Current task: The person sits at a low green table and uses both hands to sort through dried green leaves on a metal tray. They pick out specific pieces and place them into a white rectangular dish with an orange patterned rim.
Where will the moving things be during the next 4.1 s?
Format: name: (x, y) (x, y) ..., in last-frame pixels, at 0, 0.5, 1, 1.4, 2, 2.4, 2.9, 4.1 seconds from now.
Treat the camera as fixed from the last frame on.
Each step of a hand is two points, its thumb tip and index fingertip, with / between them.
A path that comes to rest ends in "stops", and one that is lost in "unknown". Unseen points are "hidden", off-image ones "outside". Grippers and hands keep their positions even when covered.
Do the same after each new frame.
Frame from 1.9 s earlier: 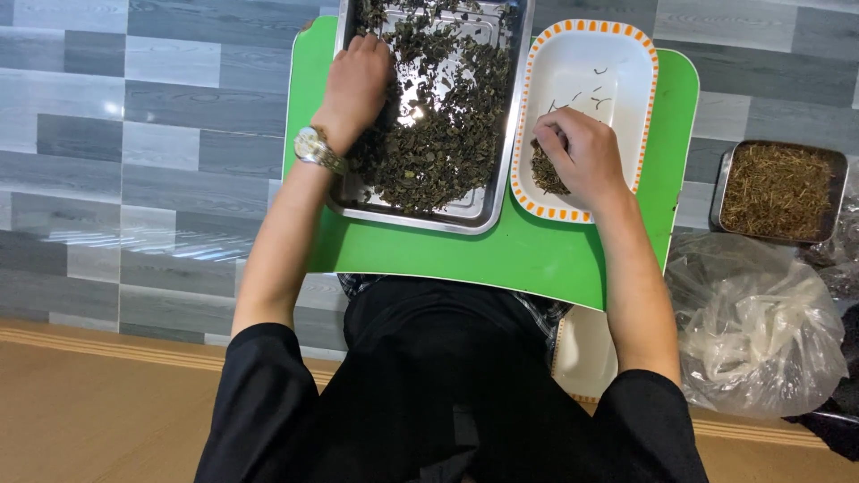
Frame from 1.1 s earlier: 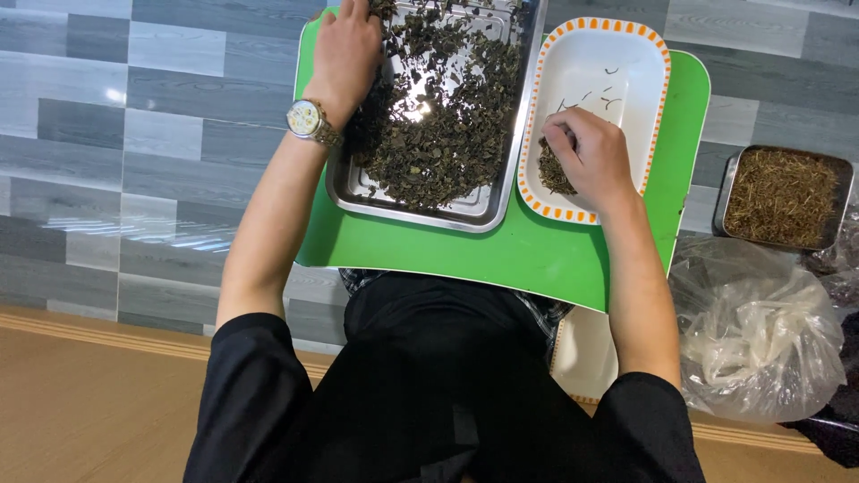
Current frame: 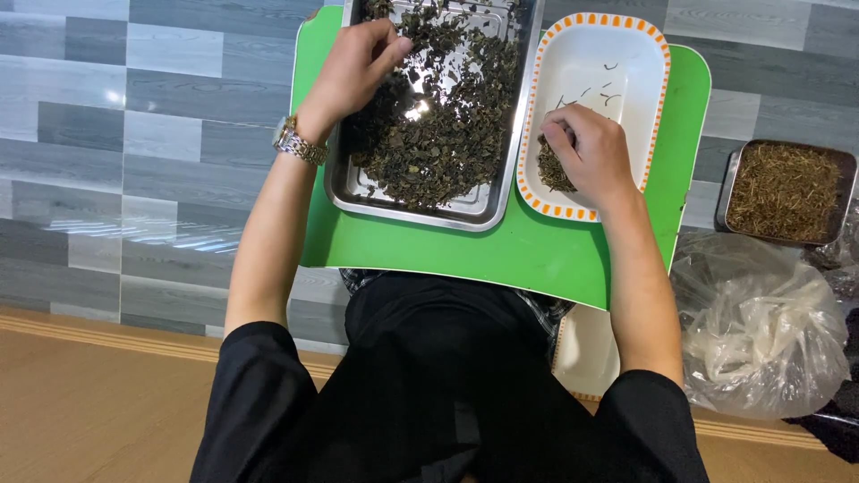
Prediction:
left hand: (411, 41)/(387, 63) (484, 94)/(472, 105) (548, 125)/(529, 128) (512, 100)/(504, 107) (354, 27)/(364, 28) (364, 39)/(373, 27) (363, 48)/(365, 31) (432, 118)/(428, 107)

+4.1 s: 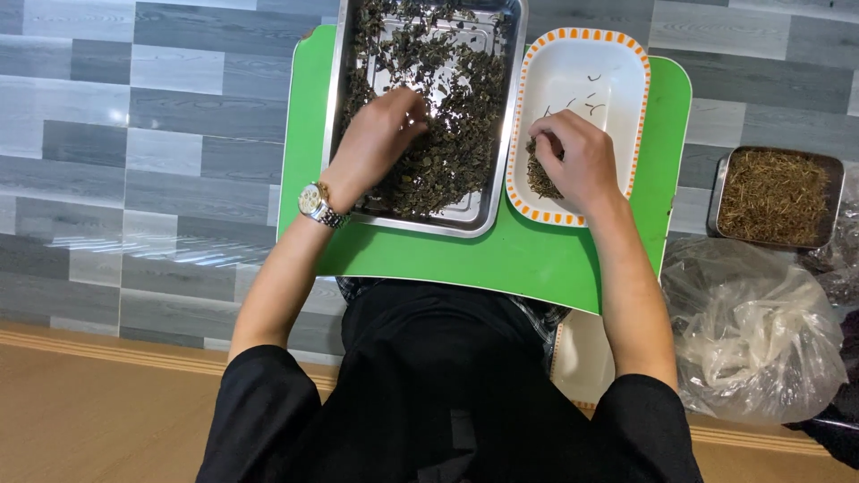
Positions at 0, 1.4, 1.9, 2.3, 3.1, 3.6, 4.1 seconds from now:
left hand: (423, 129)/(418, 119) (348, 53)/(348, 43) (338, 55)/(348, 38) (341, 28)/(333, 21) (350, 58)/(332, 24) (346, 59)/(330, 17) (337, 55)/(329, 39)

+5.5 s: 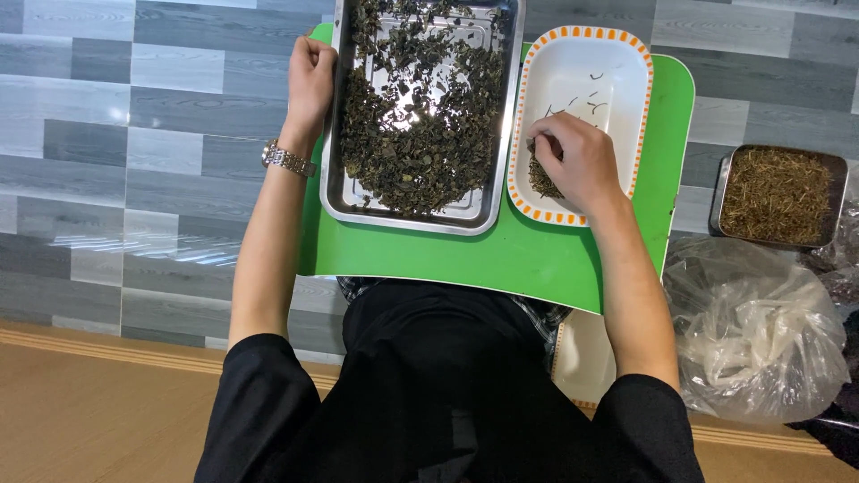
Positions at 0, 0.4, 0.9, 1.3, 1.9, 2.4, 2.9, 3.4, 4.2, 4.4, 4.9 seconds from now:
pile of dried green leaves: (423, 141) (423, 141) (423, 141) (423, 141) (423, 141) (423, 141) (423, 141) (411, 143) (411, 140) (410, 140) (398, 135)
left hand: (327, 53)/(328, 55) (322, 52)/(324, 54) (327, 40)/(331, 39) (513, 162)/(509, 164) (479, 133)/(486, 120) (378, 74)/(356, 28) (353, 144)/(334, 104) (353, 154)/(325, 109) (351, 161)/(325, 114) (349, 157)/(314, 115) (316, 158)/(308, 127)
right hand: (545, 135)/(530, 135) (543, 135)/(530, 137) (541, 134)/(528, 136) (536, 128)/(533, 129) (533, 125)/(534, 132) (534, 127)/(530, 135) (448, 99)/(453, 82) (337, 79)/(342, 11) (363, 66)/(375, 7) (363, 81)/(374, 25) (430, 57)/(446, 5)

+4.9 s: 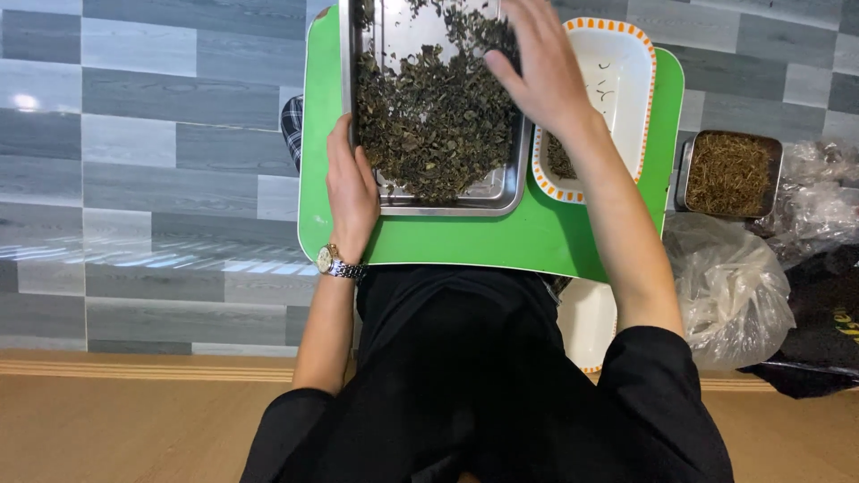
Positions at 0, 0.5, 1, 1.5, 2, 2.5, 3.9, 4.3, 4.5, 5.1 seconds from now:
rectangular metal tray: (436, 91) (433, 91) (434, 92) (433, 96) (437, 101) (436, 104) (448, 97) (452, 107) stops
pile of dried green leaves: (434, 123) (431, 119) (436, 130) (436, 143) (439, 151) (449, 144) (471, 142) (465, 142) (463, 140) (475, 144)
left hand: (356, 147)/(348, 115) (350, 153)/(326, 118) (346, 153)/(321, 118) (353, 158)/(334, 122) (356, 159)/(339, 124) (358, 151)/(343, 113) (386, 152)/(356, 108) (391, 151)/(362, 114) stops
right hand: (482, 46)/outside (524, 45)/(557, 2) (532, 47)/outside (478, 52)/outside (430, 107)/(432, 59) (531, 133)/(543, 135) (557, 138)/(570, 137) (509, 117)/(513, 107) (511, 111)/(511, 106) (503, 107)/(508, 108)

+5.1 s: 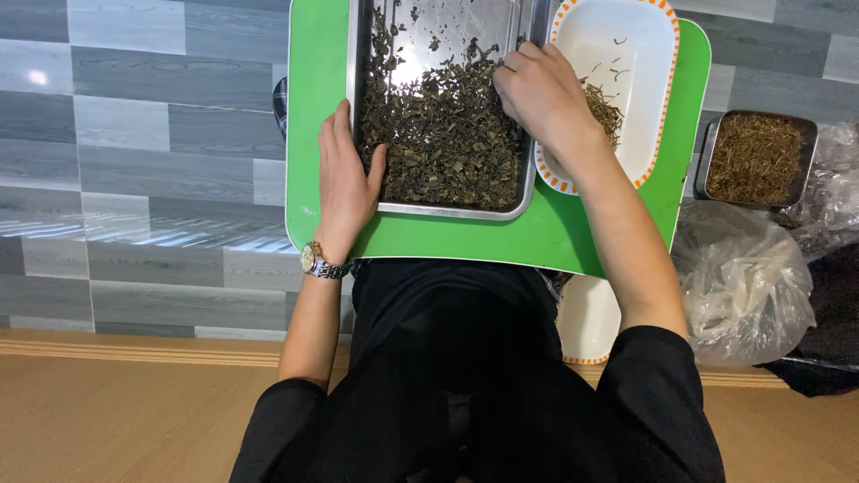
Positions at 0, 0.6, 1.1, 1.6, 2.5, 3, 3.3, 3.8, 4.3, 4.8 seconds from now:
left hand: (380, 141)/(347, 103) (404, 132)/(387, 91) (441, 113)/(456, 103) (449, 107)/(440, 104) (430, 112)/(443, 102) (436, 118)/(449, 106) (440, 118)/(451, 110) (442, 111)/(455, 108) (451, 114)/(450, 117) (435, 119)/(453, 106)
right hand: (505, 90)/(511, 91) (499, 101)/(502, 102) (498, 120)/(502, 111) (483, 111)/(489, 110) (490, 115)/(493, 115) (496, 123)/(491, 116) (497, 116)/(499, 116) (488, 110)/(495, 114) (483, 113)/(490, 111) (493, 114)/(500, 112)

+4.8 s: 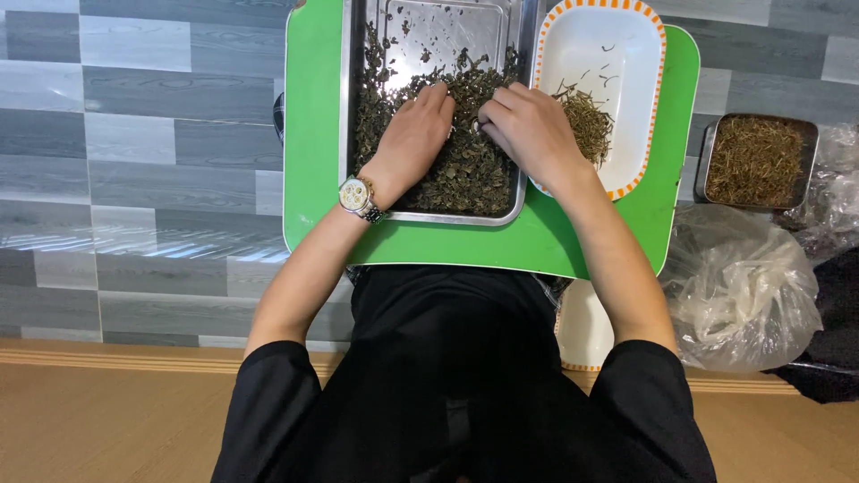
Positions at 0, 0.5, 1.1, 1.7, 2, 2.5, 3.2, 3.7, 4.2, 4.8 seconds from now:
left hand: (429, 129)/(445, 116) (420, 120)/(434, 118) (432, 111)/(448, 105) (459, 142)/(463, 141) (521, 154)/(522, 152) (577, 160)/(600, 144) (448, 175)/(436, 182) stops
right hand: (484, 122)/(490, 120) (479, 125)/(482, 124) (483, 128)/(485, 126) (490, 136)/(484, 129) (547, 142)/(540, 133) (605, 154)/(607, 157) (494, 106)/(500, 103) (448, 70)/(448, 66) (451, 65)/(453, 58) (457, 69)/(459, 57)

